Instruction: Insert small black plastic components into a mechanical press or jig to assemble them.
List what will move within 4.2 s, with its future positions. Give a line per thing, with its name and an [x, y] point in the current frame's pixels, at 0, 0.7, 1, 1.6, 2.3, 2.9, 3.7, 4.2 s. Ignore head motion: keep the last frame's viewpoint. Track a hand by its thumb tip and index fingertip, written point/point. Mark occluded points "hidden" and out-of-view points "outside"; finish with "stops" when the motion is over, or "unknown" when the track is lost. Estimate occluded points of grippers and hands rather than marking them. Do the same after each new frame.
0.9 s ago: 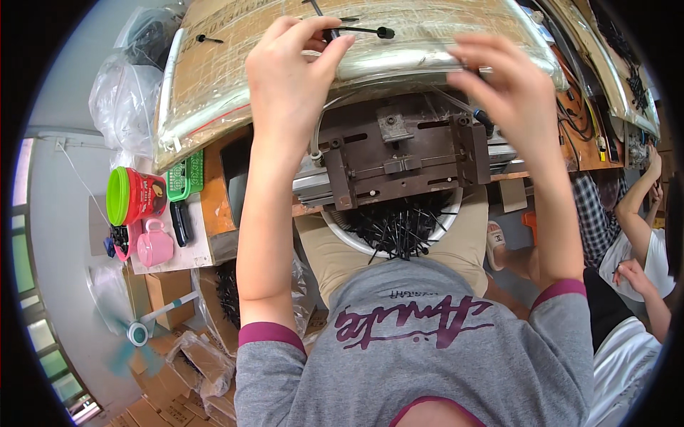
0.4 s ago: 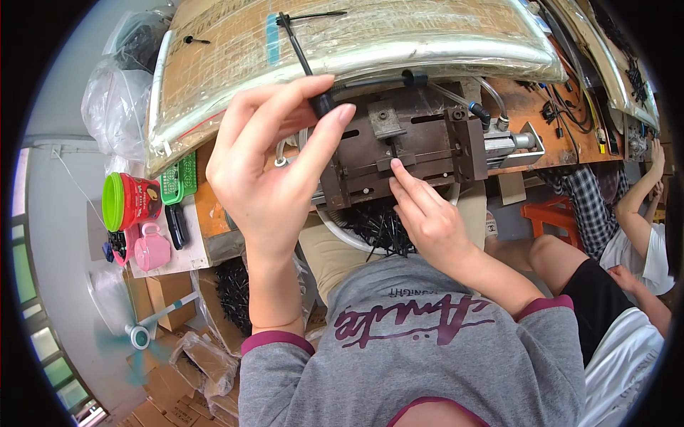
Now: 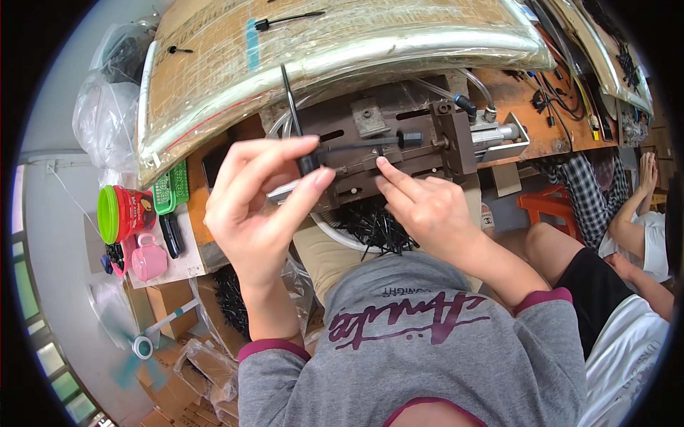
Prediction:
black plastic stem with cap: [295, 120] [380, 154] [380, 147] hidden hidden hidden hidden hidden
black plastic stem with cap: [374, 143] [434, 173] [437, 170] [380, 147] hidden hidden hidden hidden
black plastic stem with cap: [289, 18] [289, 18] [289, 18] [302, 17] [369, 144] [380, 149] hidden hidden
black plastic stem with cap: hidden hidden hidden hidden outside [406, 39] [378, 150] hidden
short black plastic stem with cap: [180, 50] [180, 50] [180, 50] [180, 50] [180, 50] [180, 50] [193, 41] [398, 163]
left hand: [324, 176]/[304, 138] [396, 212]/[391, 194] [399, 206]/[391, 188] [283, 45]/[281, 29] [384, 193]/[380, 166] [394, 206]/[391, 189] [186, 43]/[189, 45] [399, 164]/[399, 135]
right hand: [398, 203]/[386, 178] [439, 222]/[444, 190] [438, 217]/[442, 192] [401, 203]/[404, 199] outside [411, 95]/[401, 66] [401, 209]/[398, 198] [405, 219]/[401, 203]

